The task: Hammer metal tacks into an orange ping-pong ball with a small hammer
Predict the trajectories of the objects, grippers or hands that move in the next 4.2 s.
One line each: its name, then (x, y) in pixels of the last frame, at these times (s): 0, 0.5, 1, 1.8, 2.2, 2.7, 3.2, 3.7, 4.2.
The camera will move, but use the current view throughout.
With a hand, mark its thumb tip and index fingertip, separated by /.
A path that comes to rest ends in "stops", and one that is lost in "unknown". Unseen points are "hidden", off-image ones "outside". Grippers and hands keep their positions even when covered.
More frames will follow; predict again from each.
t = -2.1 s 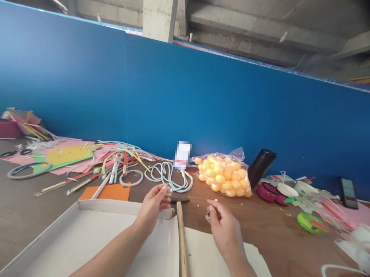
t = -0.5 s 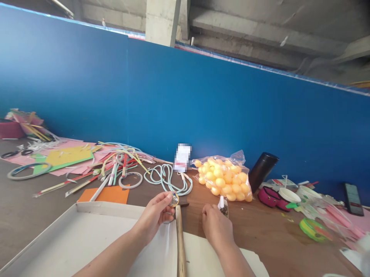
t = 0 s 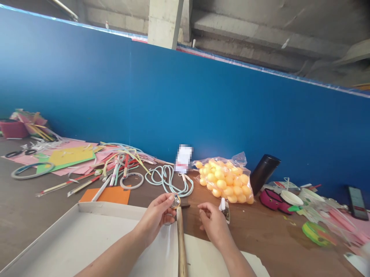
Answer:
orange ping-pong ball studded with tacks: (176, 202) (176, 202) (176, 201) (176, 202) (180, 205) (182, 207) stops
metal tack: (199, 206) (199, 204) (197, 205) (194, 206) (187, 208) (184, 210) stops
left hand: (174, 197)/(178, 198) (174, 198)/(178, 198) (174, 197)/(178, 198) (174, 198)/(178, 198) (177, 201)/(181, 204) (179, 202)/(182, 207) stops
right hand: (201, 210)/(199, 209) (201, 204)/(200, 206) (200, 206)/(199, 205) (197, 206)/(197, 205) (191, 209)/(190, 210) (187, 211)/(187, 211) stops

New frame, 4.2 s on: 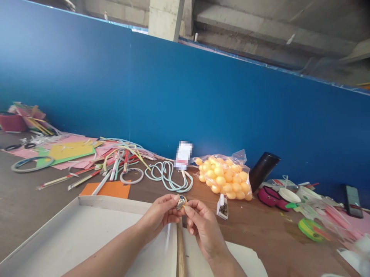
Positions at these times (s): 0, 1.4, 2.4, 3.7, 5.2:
small wooden-handled hammer: (180, 234) (180, 234) (180, 231) hidden (195, 221)
orange ping-pong ball studded with tacks: (182, 202) (180, 205) (176, 197) (176, 196) (174, 192)
left hand: (179, 197)/(182, 203) (181, 200)/(181, 206) (174, 192)/(177, 196) (174, 192)/(175, 194) (173, 190)/(174, 189)
right hand: (187, 205)/(186, 208) (183, 208)/(187, 212) (176, 248)/(178, 227) unknown

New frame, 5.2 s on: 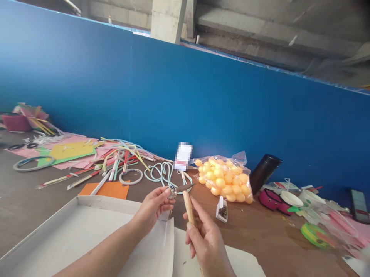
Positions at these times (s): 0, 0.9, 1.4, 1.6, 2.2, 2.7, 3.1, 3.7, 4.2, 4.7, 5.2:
right hand: (189, 219)/(192, 199) (193, 219)/(195, 199) (192, 218)/(192, 200) (196, 217)/(197, 198) (193, 218)/(193, 200) (191, 220)/(191, 202) (191, 221)/(191, 203) (192, 220)/(192, 202) (193, 220)/(193, 202) (189, 221)/(191, 204) (190, 220)/(191, 203)

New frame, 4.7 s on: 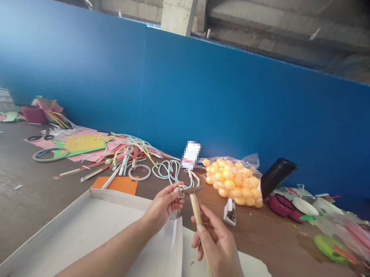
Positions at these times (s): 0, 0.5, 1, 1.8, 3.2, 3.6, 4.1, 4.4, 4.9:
small wooden-handled hammer: (199, 225) (201, 224) (198, 226) (201, 226) (198, 228) (198, 228) (199, 228) (198, 227) (208, 225)
left hand: (179, 189)/(183, 183) (179, 190)/(183, 184) (180, 192)/(182, 183) (182, 194)/(183, 184) (177, 187)/(180, 192) stops
right hand: (201, 223)/(201, 205) (201, 222)/(201, 204) (199, 223)/(199, 205) (201, 219)/(201, 204) (198, 223)/(197, 206) (198, 221)/(196, 206) (198, 221)/(196, 206) (197, 221)/(195, 207) (204, 216)/(203, 202)

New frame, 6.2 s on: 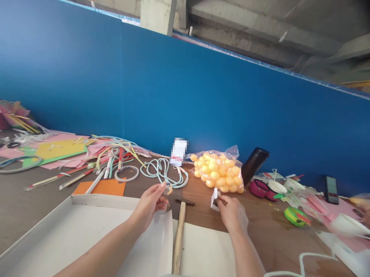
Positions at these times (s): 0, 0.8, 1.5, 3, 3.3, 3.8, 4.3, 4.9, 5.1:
orange ping-pong ball studded with tacks: (168, 189) (167, 189) (176, 195) (177, 196) (177, 196) (180, 199) (182, 202) stops
metal tack: hidden (225, 192) (195, 199) (193, 200) (197, 200) (187, 203) stops
left hand: (166, 185)/(169, 189) (165, 184)/(170, 189) (174, 193)/(179, 189) (176, 196)/(180, 187) (177, 197)/(179, 186) (180, 202)/(182, 191) (182, 208)/(184, 194) stops
right hand: (219, 199)/(217, 198) (226, 193)/(225, 195) (199, 198)/(197, 201) (197, 199)/(194, 199) (200, 198)/(197, 196) (191, 202)/(189, 204) (189, 203)/(187, 205) stops

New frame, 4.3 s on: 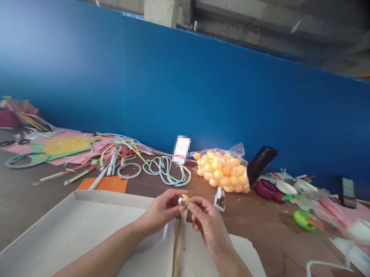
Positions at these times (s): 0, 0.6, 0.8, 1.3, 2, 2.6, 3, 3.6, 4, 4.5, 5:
right hand: (191, 202)/(189, 204) (190, 203)/(189, 204) (190, 204)/(190, 206) (191, 205)/(193, 210) (191, 206)/(193, 210) (191, 206)/(193, 210) (191, 206)/(194, 210) (192, 206)/(194, 211) (192, 206)/(194, 211) (191, 206)/(194, 210) (191, 203)/(190, 205)

